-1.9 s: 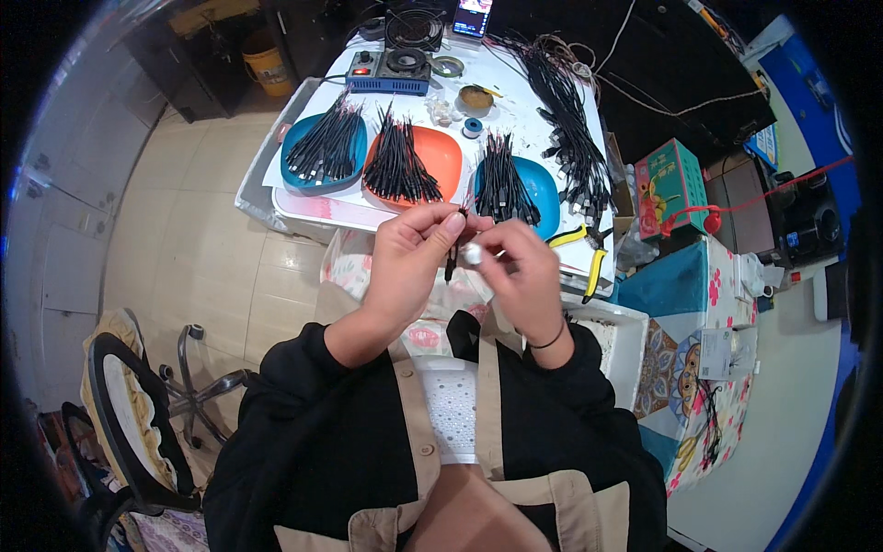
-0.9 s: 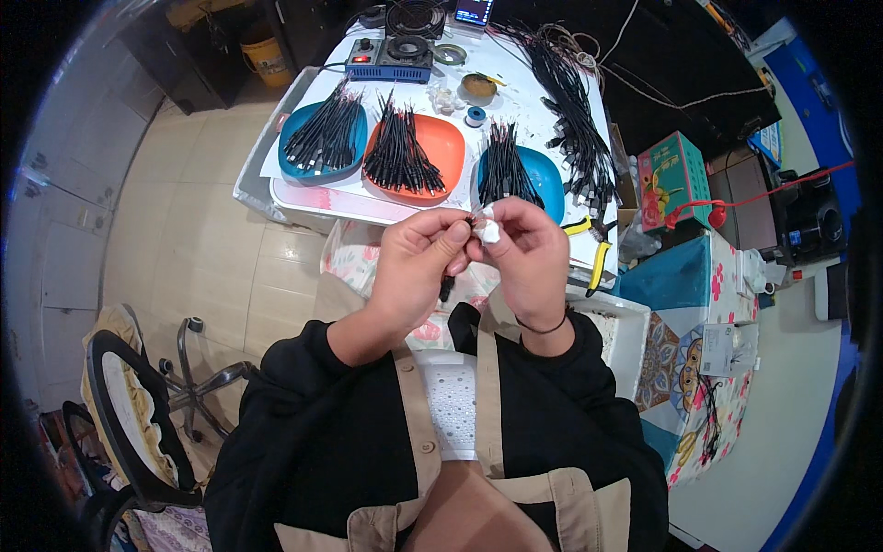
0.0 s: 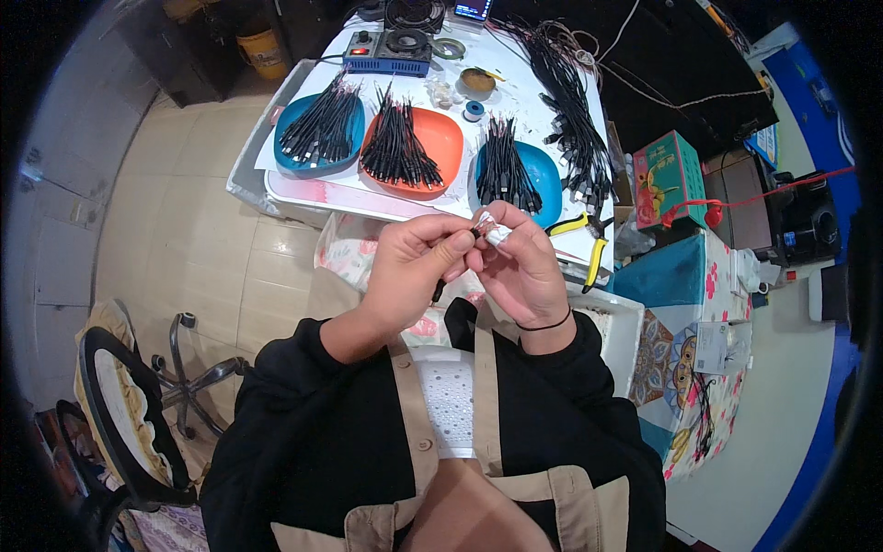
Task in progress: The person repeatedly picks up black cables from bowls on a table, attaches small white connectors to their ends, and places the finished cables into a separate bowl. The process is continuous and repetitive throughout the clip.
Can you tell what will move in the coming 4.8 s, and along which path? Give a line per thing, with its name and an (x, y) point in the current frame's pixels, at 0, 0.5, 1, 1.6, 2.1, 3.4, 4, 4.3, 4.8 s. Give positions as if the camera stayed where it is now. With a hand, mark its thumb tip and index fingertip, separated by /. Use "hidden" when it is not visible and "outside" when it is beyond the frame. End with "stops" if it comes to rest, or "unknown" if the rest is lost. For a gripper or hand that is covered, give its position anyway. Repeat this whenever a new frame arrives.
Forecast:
bunch of short black cables: (443, 280) (442, 292) (474, 246) (435, 246) (398, 274) (416, 229) (341, 261) (377, 261) (415, 278)
long black USB cable: hidden hidden hidden hidden hidden (426, 314) (385, 326) (401, 327) (417, 310)
left hand: (466, 238)/(482, 231) (478, 255)/(490, 262) (472, 251)/(480, 250) (448, 214)/(458, 218) (405, 214)/(409, 223) (417, 155)/(434, 164) (323, 189)/(353, 188) (365, 220)/(389, 213) (424, 216)/(443, 209)
right hand: (497, 231)/(486, 225) (500, 240)/(488, 235) (489, 228)/(484, 210) (585, 121)/(590, 122) (554, 99)/(551, 100) (481, 205)/(472, 185) (378, 197)/(374, 173) (408, 210)/(410, 196) (454, 219)/(456, 197)

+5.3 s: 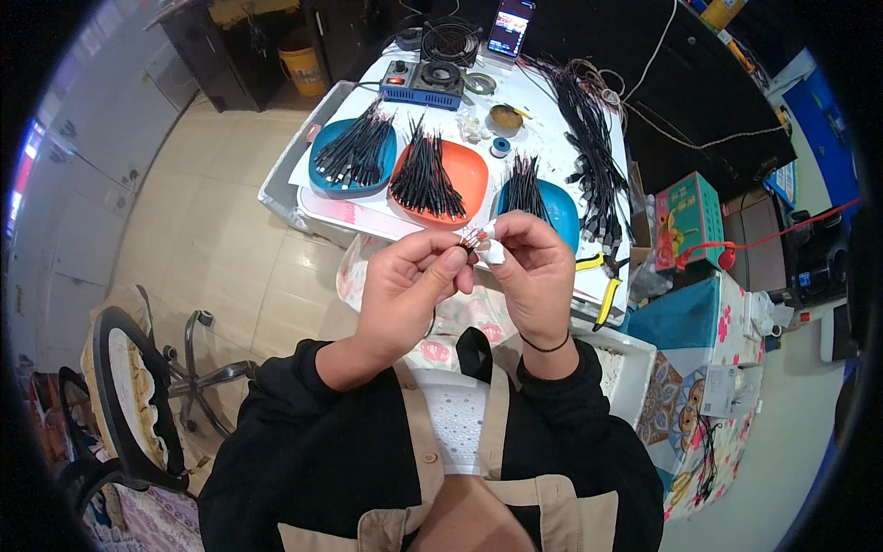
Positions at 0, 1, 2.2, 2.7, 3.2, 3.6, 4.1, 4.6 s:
bunch of short black cables: (464, 253) (477, 273) (468, 273) (469, 291) (478, 304) (398, 266) (488, 295) (400, 267)
left hand: (457, 254)/(472, 248) (468, 274)/(482, 281) (463, 278)/(470, 286) (464, 291)/(467, 304) (472, 308)/(477, 318) (460, 311)/(486, 277) (473, 306)/(480, 293) (454, 318)/(477, 289)
right hand: (485, 247)/(487, 232) (485, 260)/(478, 247) (484, 258)/(485, 272) (511, 290)/(507, 261) (501, 308)/(501, 296) (508, 289)/(501, 285) (506, 306)/(509, 288) (500, 304)/(497, 303)

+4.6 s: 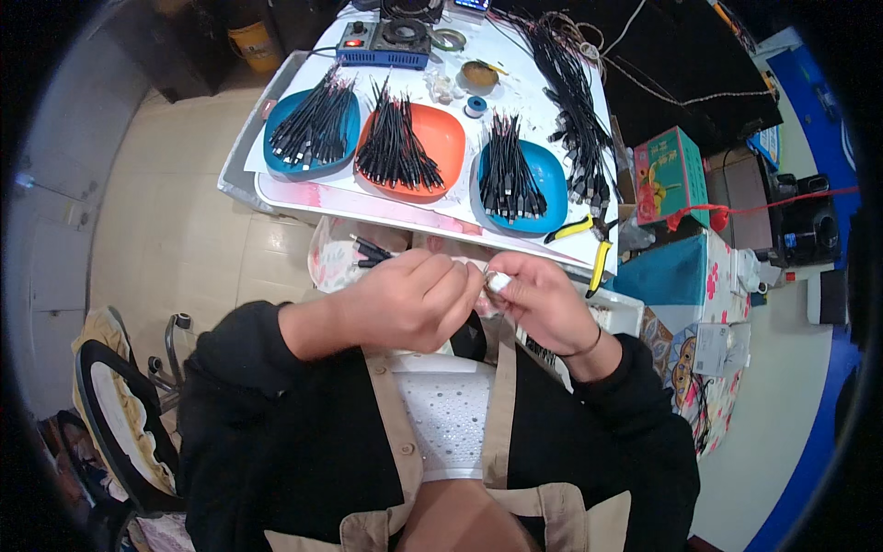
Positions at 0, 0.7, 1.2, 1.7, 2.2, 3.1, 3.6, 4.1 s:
bunch of short black cables: (377, 254) (460, 305) (460, 314) (472, 320) (466, 314) (469, 323) (471, 311) (482, 276)
left hand: (443, 304)/(466, 272) (453, 306)/(463, 308) (449, 308)/(466, 304) (464, 320)/(475, 317) (457, 317)/(469, 309) (464, 318)/(480, 316) (462, 310)/(479, 304) (478, 270)/(491, 266)
right hand: (492, 284)/(488, 284) (487, 304)/(483, 292) (492, 311)/(496, 287) (494, 326)/(496, 314) (502, 316)/(500, 299) (487, 327)/(488, 314) (490, 327)/(494, 303) (502, 290)/(511, 266)

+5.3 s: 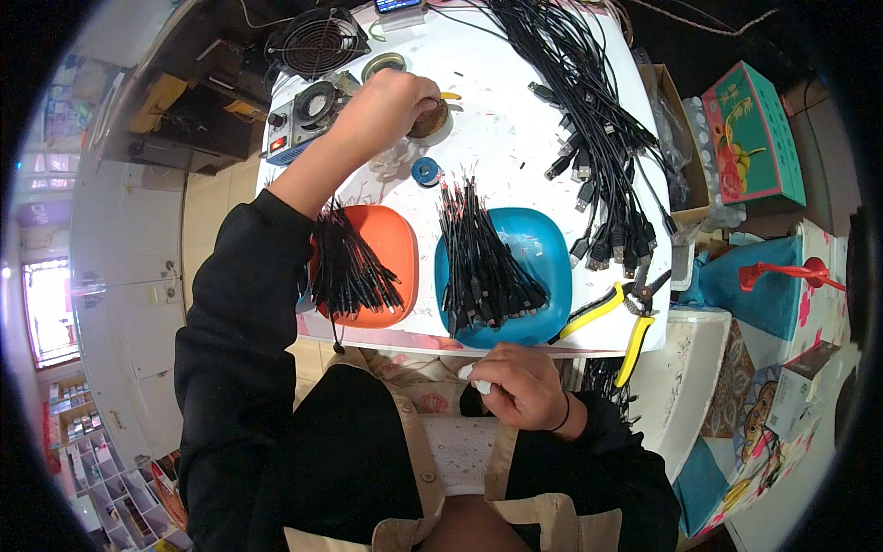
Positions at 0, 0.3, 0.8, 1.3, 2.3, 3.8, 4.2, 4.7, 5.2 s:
bunch of short black cables: (430, 109) (431, 109) (298, 105) (310, 102) (325, 439) hidden hidden hidden hidden
long black USB cable: (334, 326) (334, 323) (345, 318) (346, 314) (327, 488) hidden hidden hidden hidden
bunch of short black cables: hidden hidden hidden hidden hidden hidden (276, 239) (283, 345) (354, 408)
left hand: (429, 104)/(432, 97) (428, 105)/(428, 96) (295, 110)/(295, 100) (306, 104)/(306, 98) (325, 439)/(317, 430) (293, 222)/(283, 222) (276, 228)/(272, 228) (257, 309)/(265, 289) (332, 390)/(331, 373)
right hand: (484, 383)/(474, 373) (483, 386)/(471, 375) (473, 394)/(458, 383) (472, 388)/(456, 375) (410, 445)/(409, 376) (511, 378)/(520, 373) (384, 212)/(401, 212) (350, 214)/(349, 207) (379, 393)/(371, 388)

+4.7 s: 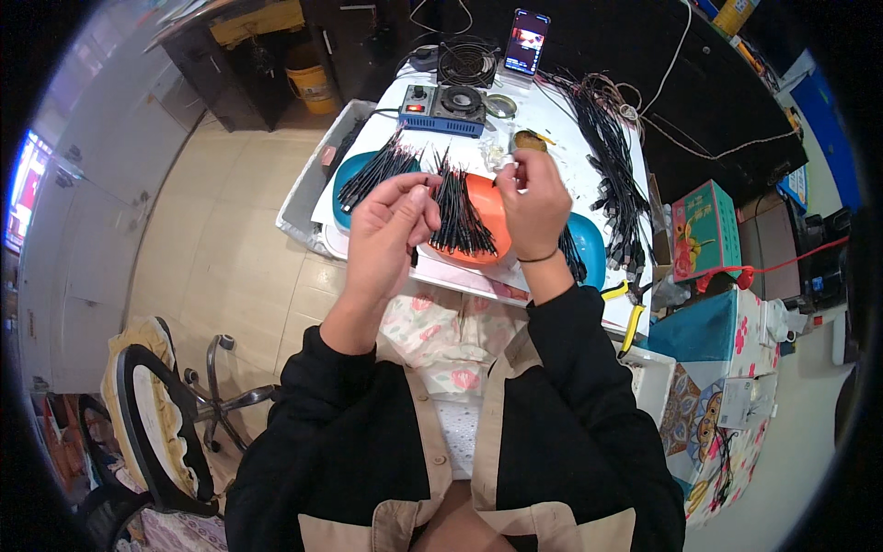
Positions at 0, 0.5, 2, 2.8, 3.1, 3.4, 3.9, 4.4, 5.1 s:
bunch of short black cables: (417, 235) (483, 298) (471, 361) (467, 362) (475, 359) (512, 318) (491, 308) (483, 310) (487, 301)
short black cable: hidden hidden hidden hidden hidden hidden hidden (565, 239) (548, 286)
left hand: (421, 190)/(434, 180) (492, 263)/(499, 248) (509, 317)/(520, 314) (508, 323)/(510, 318) (508, 327)/(511, 320) (507, 326)/(517, 313) (514, 287)/(522, 281) (506, 284)/(514, 279) (500, 260)/(510, 253)
right hand: (508, 168)/(513, 162) (507, 289)/(506, 280) (532, 303)/(526, 285) (526, 318)/(528, 299) (530, 320)/(529, 298) (533, 308)/(522, 291) (570, 227)/(574, 223) (570, 215)/(572, 217) (556, 260)/(553, 261)

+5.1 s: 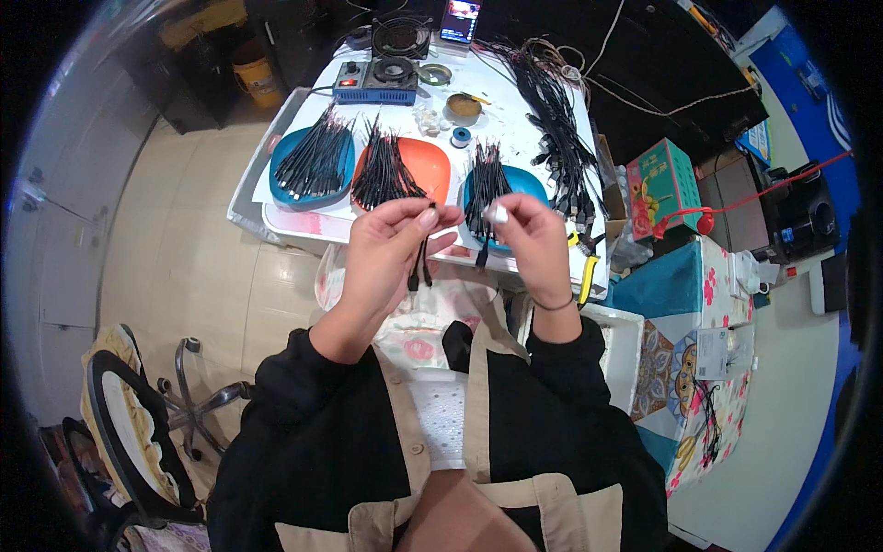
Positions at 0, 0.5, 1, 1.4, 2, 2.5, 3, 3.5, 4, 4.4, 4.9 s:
bunch of short black cables: (421, 255) (433, 275) (433, 281) (438, 291) (430, 306) (433, 290) (460, 242) (455, 263) (426, 223) (475, 200) (453, 206)
short black cable: (487, 239) (450, 266) (449, 278) (443, 295) hidden hidden hidden hidden hidden hidden hidden
long black USB cable: hidden hidden hidden hidden hidden hidden (583, 164) (605, 217) (421, 278) (417, 358) (481, 221)
left hand: (430, 212)/(440, 205) (451, 224)/(464, 217) (458, 236)/(470, 229) (456, 244)/(471, 231) (470, 272)/(482, 275) (468, 266)/(480, 266) (461, 246)/(469, 254) (466, 212)/(479, 222) (448, 138)/(464, 142) (471, 205)/(486, 197) (454, 210)/(465, 204)
right hand: (492, 211)/(490, 212) (458, 268)/(463, 264) (478, 231)/(479, 222) (483, 233)/(476, 226) (489, 249)/(476, 253) (478, 251)/(474, 226) (576, 126)/(580, 124) (596, 152)/(602, 162) (433, 314)/(435, 302) (522, 226)/(523, 181) (515, 244)/(538, 236)

